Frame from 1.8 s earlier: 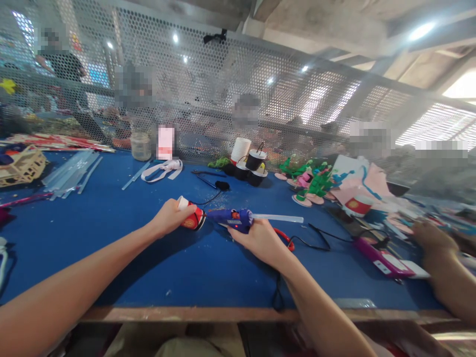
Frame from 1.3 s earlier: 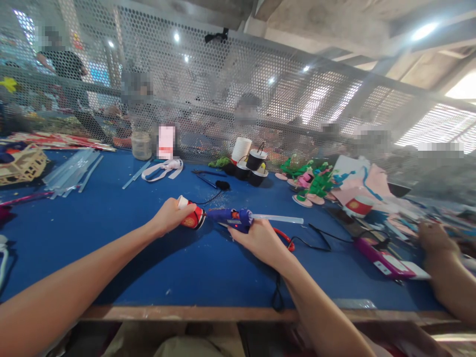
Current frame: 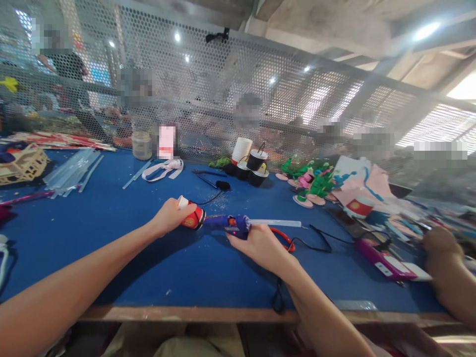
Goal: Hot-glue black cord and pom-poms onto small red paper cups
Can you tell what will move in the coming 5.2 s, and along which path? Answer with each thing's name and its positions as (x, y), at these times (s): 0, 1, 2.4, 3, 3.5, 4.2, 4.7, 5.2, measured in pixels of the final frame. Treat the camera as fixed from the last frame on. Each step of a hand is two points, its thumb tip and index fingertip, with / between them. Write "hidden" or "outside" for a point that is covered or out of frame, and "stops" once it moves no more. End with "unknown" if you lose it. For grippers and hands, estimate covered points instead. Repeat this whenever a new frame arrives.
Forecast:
red paper cup: (192, 215) (193, 212) (199, 218) stops
blue hot glue gun: (231, 224) (248, 203) (261, 210) stops
left hand: (197, 206)/(182, 215) (198, 206)/(180, 215) (205, 205)/(196, 221) (207, 209)/(196, 223) (208, 213)/(199, 226) (208, 214)/(199, 230) (208, 214)/(200, 229) (206, 210)/(196, 226)
right hand: (232, 233)/(238, 242) (249, 203)/(255, 210) (216, 209)/(215, 205) (216, 207)/(215, 203) (215, 207)/(215, 205) stops

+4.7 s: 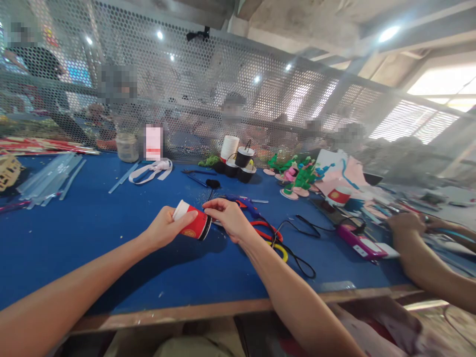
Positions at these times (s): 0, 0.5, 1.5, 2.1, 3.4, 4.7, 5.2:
red paper cup: (193, 222) (192, 221) (186, 212) (182, 217) hidden (181, 219) (180, 218)
blue hot glue gun: (249, 206) (249, 206) (249, 206) (249, 206) (241, 202) (225, 216) (222, 221)
black cord bundle: (213, 184) (212, 184) (211, 185) (212, 184) (204, 191) stops
left hand: (197, 215)/(191, 231) (196, 210)/(187, 227) (189, 197)/(188, 213) (190, 196)/(193, 210) unknown
right hand: (204, 211)/(203, 208) (204, 210)/(204, 209) (201, 206)/(203, 215) (198, 218)/(202, 225) (246, 201)/(251, 205) (219, 226)/(225, 235) (219, 229)/(225, 237)

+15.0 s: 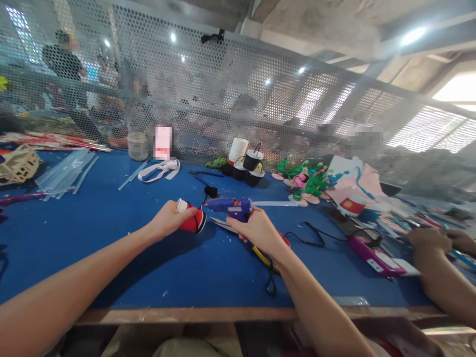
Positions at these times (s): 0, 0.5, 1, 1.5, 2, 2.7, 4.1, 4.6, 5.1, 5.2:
red paper cup: (191, 218) (193, 212) (196, 215) (197, 218) (198, 223) (197, 224) (203, 226) (203, 225) (195, 214) (194, 214)
blue hot glue gun: (233, 206) (238, 195) (250, 207) stops
left hand: (199, 210)/(184, 220) (198, 209)/(184, 221) (201, 216)/(185, 227) (207, 225)/(195, 235) (206, 214)/(196, 225) (207, 214)/(192, 225) (209, 223)/(193, 237) (209, 225)/(190, 237) (203, 203)/(197, 216) (202, 202)/(196, 213)
right hand: (228, 218)/(232, 222) (235, 198)/(242, 208) (219, 201)/(220, 208) (204, 210)/(206, 213) (222, 202)/(219, 199) (223, 203)/(220, 201) (217, 207)/(214, 205) (215, 211)/(211, 209) (216, 207)/(216, 217) (205, 220)/(212, 224)

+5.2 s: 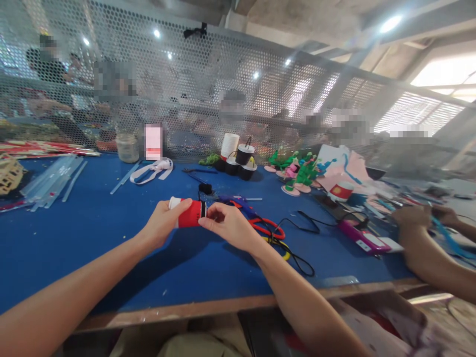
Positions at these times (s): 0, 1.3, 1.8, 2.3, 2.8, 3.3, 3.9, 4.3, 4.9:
red paper cup: (188, 213) (192, 219) (193, 224) (192, 218) (183, 214) (177, 215) stops
blue hot glue gun: (242, 204) (242, 204) (242, 204) (236, 201) (227, 188) (220, 210) (220, 211) (220, 214) (219, 216)
left hand: (195, 200)/(191, 212) (202, 210)/(201, 216) (204, 215)/(203, 221) (199, 214)/(188, 225) (192, 208)/(181, 216) (186, 207)/(180, 213) stops
right hand: (200, 218)/(207, 222) (217, 200)/(214, 209) (206, 212)/(192, 205) (240, 209)/(239, 206) (222, 202)/(225, 202) (216, 220)/(219, 223) (218, 220)/(224, 230) (217, 222)/(228, 234) (219, 224)/(224, 229)

